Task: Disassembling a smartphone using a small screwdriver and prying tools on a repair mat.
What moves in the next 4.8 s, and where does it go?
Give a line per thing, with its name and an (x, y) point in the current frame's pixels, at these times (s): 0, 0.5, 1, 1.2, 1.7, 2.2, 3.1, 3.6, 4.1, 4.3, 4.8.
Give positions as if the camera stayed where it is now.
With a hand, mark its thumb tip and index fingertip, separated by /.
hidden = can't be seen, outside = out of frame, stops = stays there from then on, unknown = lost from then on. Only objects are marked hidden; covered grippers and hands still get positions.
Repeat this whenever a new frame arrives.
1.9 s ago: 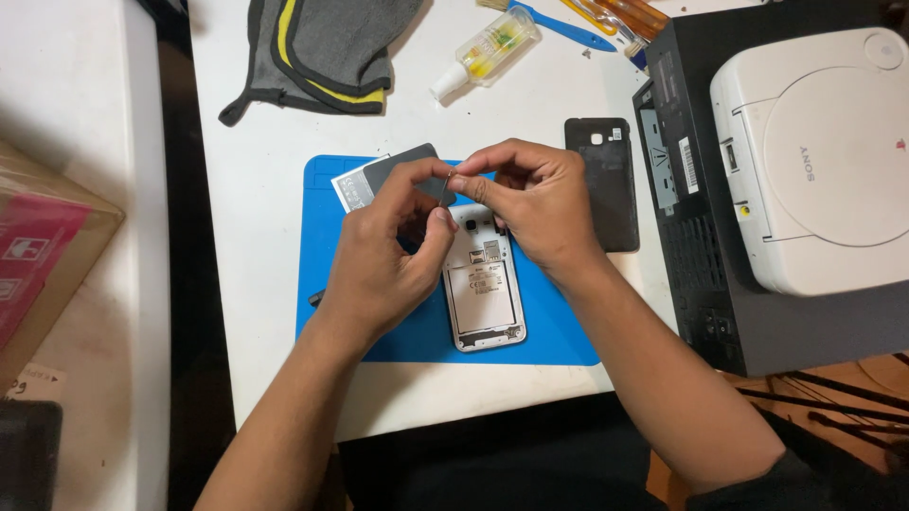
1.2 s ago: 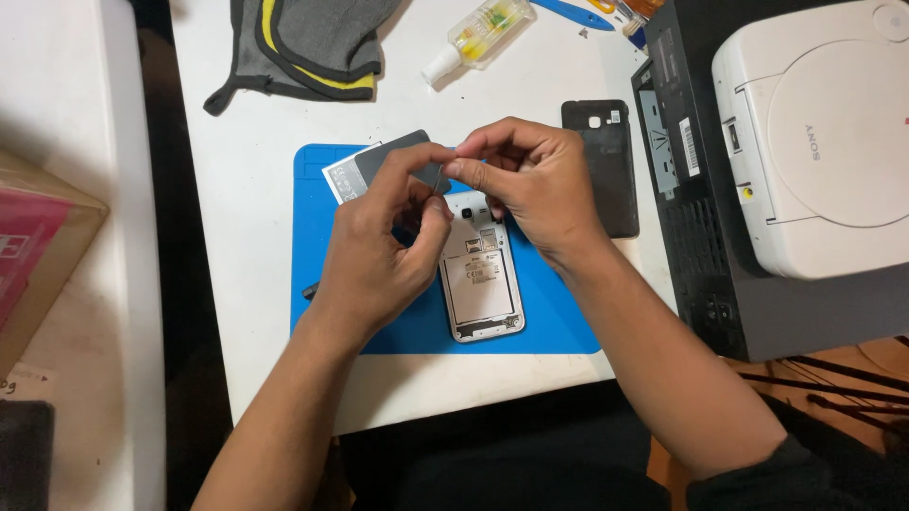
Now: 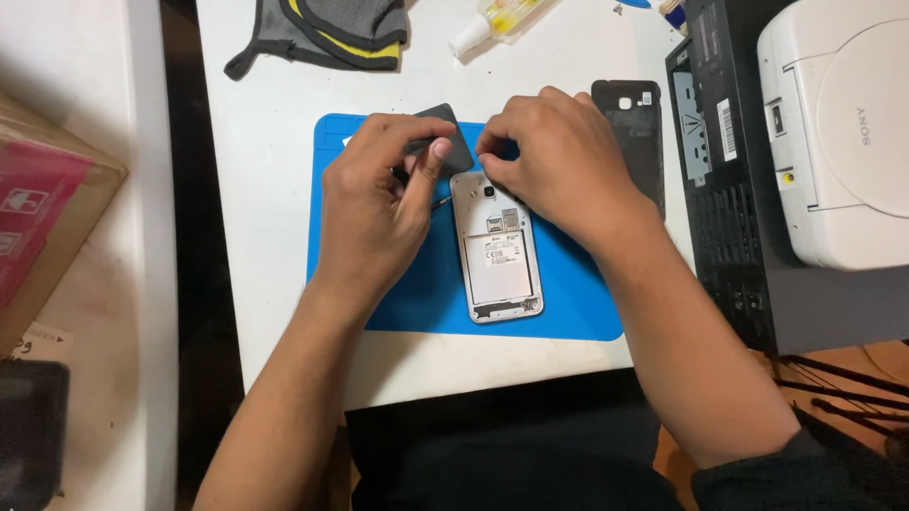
small black precision screwdriver: (412, 145) (392, 118) (379, 116) (386, 123) (390, 131) (387, 131) (387, 131) (391, 128) (402, 138) (397, 142) (414, 157)
white smartphone with back cover removed: (497, 247) (497, 247) (497, 247) (497, 247) (504, 264) stops
left hand: (442, 141)/(453, 132) (406, 116)/(403, 107) (397, 116)/(396, 113) (402, 125)/(399, 123) (405, 133)/(402, 134) (403, 135)/(400, 135) (402, 135)/(400, 135) (414, 128)/(419, 122) (432, 139)/(420, 131) (423, 137)/(407, 136) (447, 163)/(424, 155)
right hand: (487, 154)/(487, 160) (468, 151)/(472, 148) (513, 107)/(510, 100) (474, 161)/(465, 155) (472, 184)/(469, 184) (451, 188)/(455, 191) (447, 190)/(450, 188) (458, 153)/(460, 124) (463, 132)/(464, 125) (477, 127)/(475, 119) (497, 124)/(491, 124)

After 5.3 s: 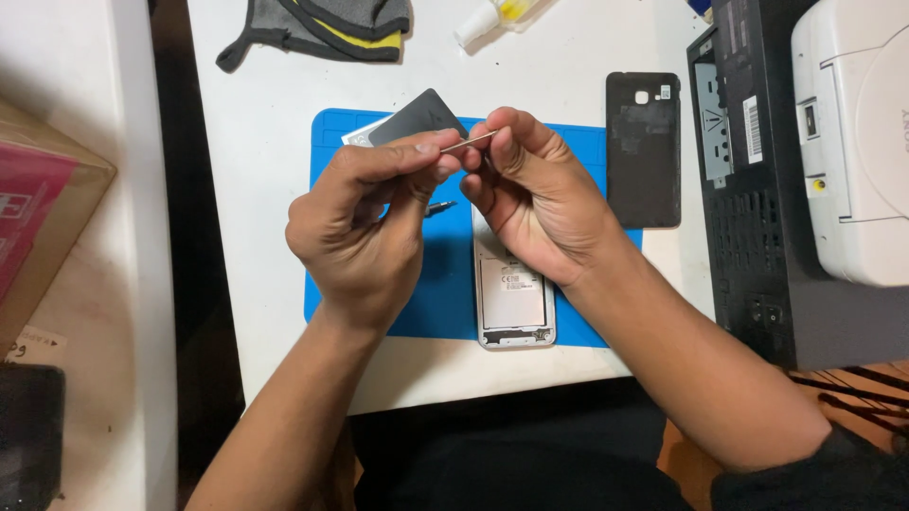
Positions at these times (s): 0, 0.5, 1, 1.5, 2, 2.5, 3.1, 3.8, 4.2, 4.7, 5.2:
small black precision screwdriver: (416, 162) (419, 169) (428, 165) (424, 161) (420, 159) (422, 156) (465, 187) (463, 186) (456, 162) stops
left hand: (446, 167)/(428, 162) (448, 166)/(444, 163) (450, 163)/(449, 166) (441, 158)/(442, 163) (443, 154)/(441, 162) (450, 155)/(433, 160) (487, 198)/(472, 117) (482, 197)/(477, 121) (473, 167)/(467, 134) (480, 174)/(476, 120) (478, 172)/(477, 130)
right hand: (500, 135)/(492, 127) (495, 126)/(488, 113) (505, 122)/(497, 112) (494, 128)/(488, 110) (495, 128)/(485, 110) (480, 148)/(472, 105) (559, 92)/(548, 66) (556, 99)/(538, 80) (516, 199)/(519, 190) (513, 194)/(510, 196) (505, 207)/(506, 207)

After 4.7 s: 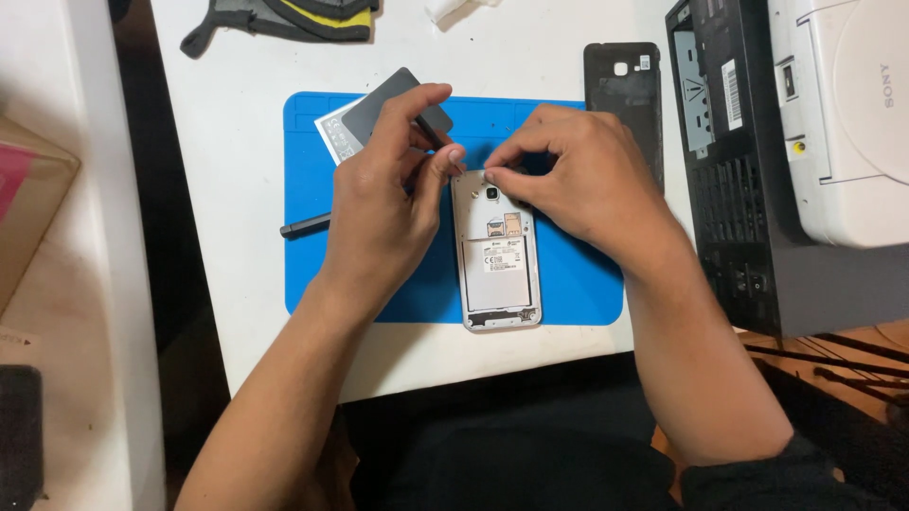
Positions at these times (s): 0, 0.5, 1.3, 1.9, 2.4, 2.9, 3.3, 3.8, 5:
left hand: (455, 150)/(447, 93) (453, 148)/(448, 103) (455, 152)/(454, 111) (456, 157)/(455, 111) (456, 157)/(455, 115) (453, 157)/(452, 114) (460, 158)/(456, 118) stops
right hand: (492, 172)/(490, 173) (486, 186)/(486, 186) (484, 183)/(486, 187) (495, 183)/(489, 190) (492, 182)/(482, 183) (495, 185)/(482, 184) (498, 169)/(488, 169) (503, 189)/(490, 190) (500, 175)/(489, 176)

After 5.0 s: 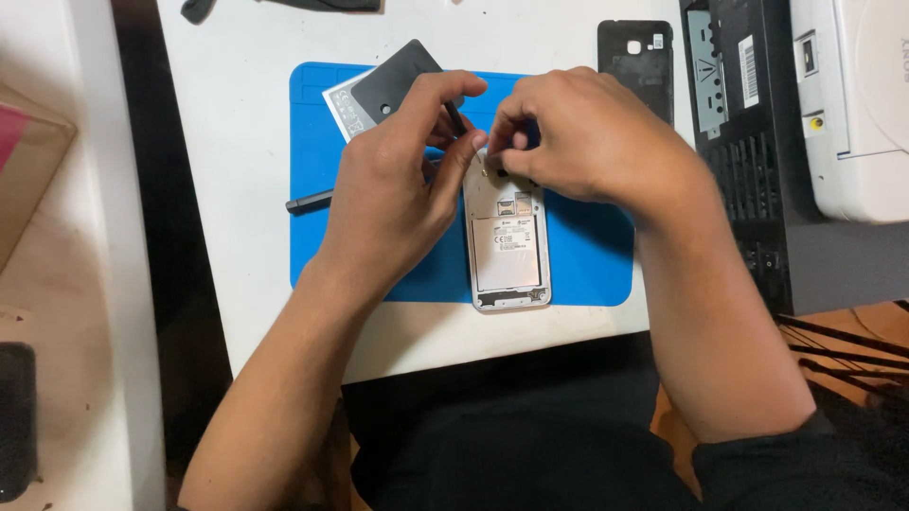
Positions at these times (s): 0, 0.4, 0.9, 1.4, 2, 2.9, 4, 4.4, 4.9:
small black precision screwdriver: (459, 124) (455, 118) (455, 118) (451, 117) (452, 116) (450, 117) (448, 113) (445, 109) hidden
left hand: (476, 136)/(482, 92) (469, 133)/(477, 91) (467, 132)/(475, 90) (465, 129)/(472, 87) (466, 130)/(474, 88) (468, 130)/(473, 87) (470, 129)/(471, 85) (468, 126)/(469, 74) (471, 122)/(479, 121)
right hand: (513, 154)/(501, 156) (508, 162)/(506, 162) (504, 163)/(511, 164) (509, 167)/(498, 172) (511, 170)/(512, 165) (502, 152)/(490, 153) (512, 138)/(502, 137) (506, 154)/(506, 153) (480, 133)/(484, 139)

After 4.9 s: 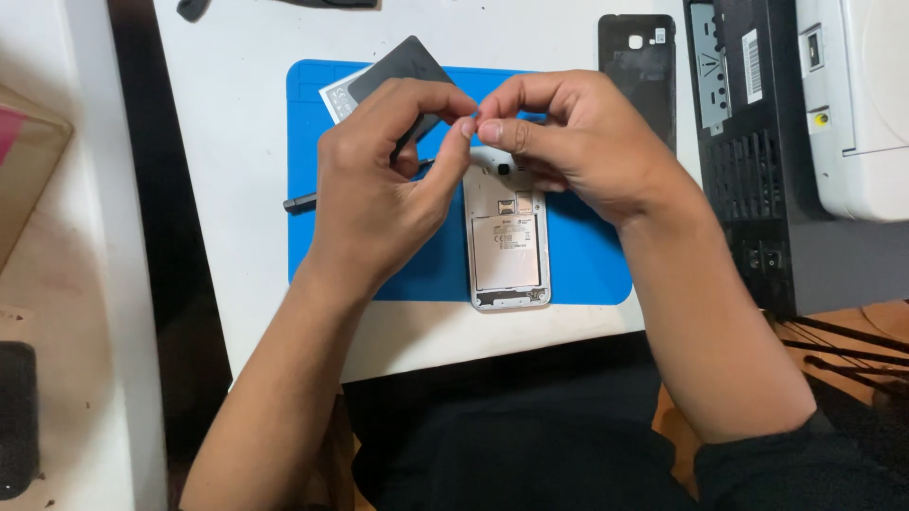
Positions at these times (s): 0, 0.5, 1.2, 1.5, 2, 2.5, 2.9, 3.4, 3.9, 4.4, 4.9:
left hand: (467, 121)/(474, 120) (477, 132)/(478, 131) (486, 158)/(476, 167) (488, 160)/(474, 175) (491, 162)/(477, 173) (490, 174)/(485, 171) (490, 186)/(484, 175) (490, 187)/(485, 186) (467, 156)/(468, 150) (472, 164)/(472, 159) (477, 158)/(470, 164)
right hand: (477, 132)/(481, 137) (485, 129)/(481, 128) (517, 157)/(507, 151) (520, 153)/(508, 145) (522, 151)/(508, 147) (522, 151)/(507, 148) (522, 153)/(507, 149) (524, 150)/(509, 147) (512, 150)/(506, 156) (510, 156)/(502, 165) (497, 158)/(504, 159)

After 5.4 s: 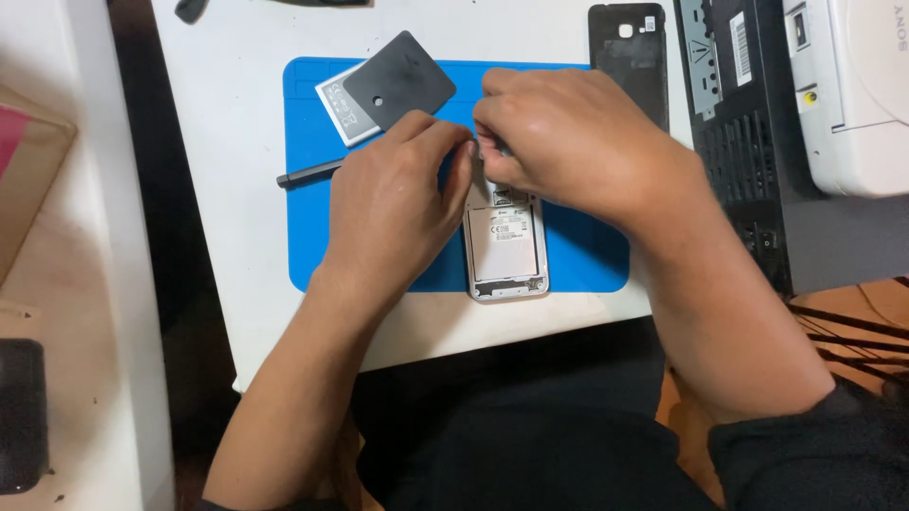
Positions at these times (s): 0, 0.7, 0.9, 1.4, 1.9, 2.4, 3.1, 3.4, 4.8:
left hand: (469, 145)/(462, 155) (465, 142)/(461, 150) (462, 140)/(461, 140) (456, 138)/(458, 142) (457, 140)/(459, 146) (460, 151)/(465, 149) (456, 148)/(466, 150) (455, 147)/(462, 151) (449, 84)/(443, 63)
right hand: (489, 147)/(515, 146) (490, 145)/(519, 147) (491, 156)/(523, 156) (491, 146)/(521, 147) (502, 155)/(519, 152) (505, 153)/(511, 157) (506, 151)/(522, 158) (502, 150)/(510, 152) (524, 133)/(503, 134)

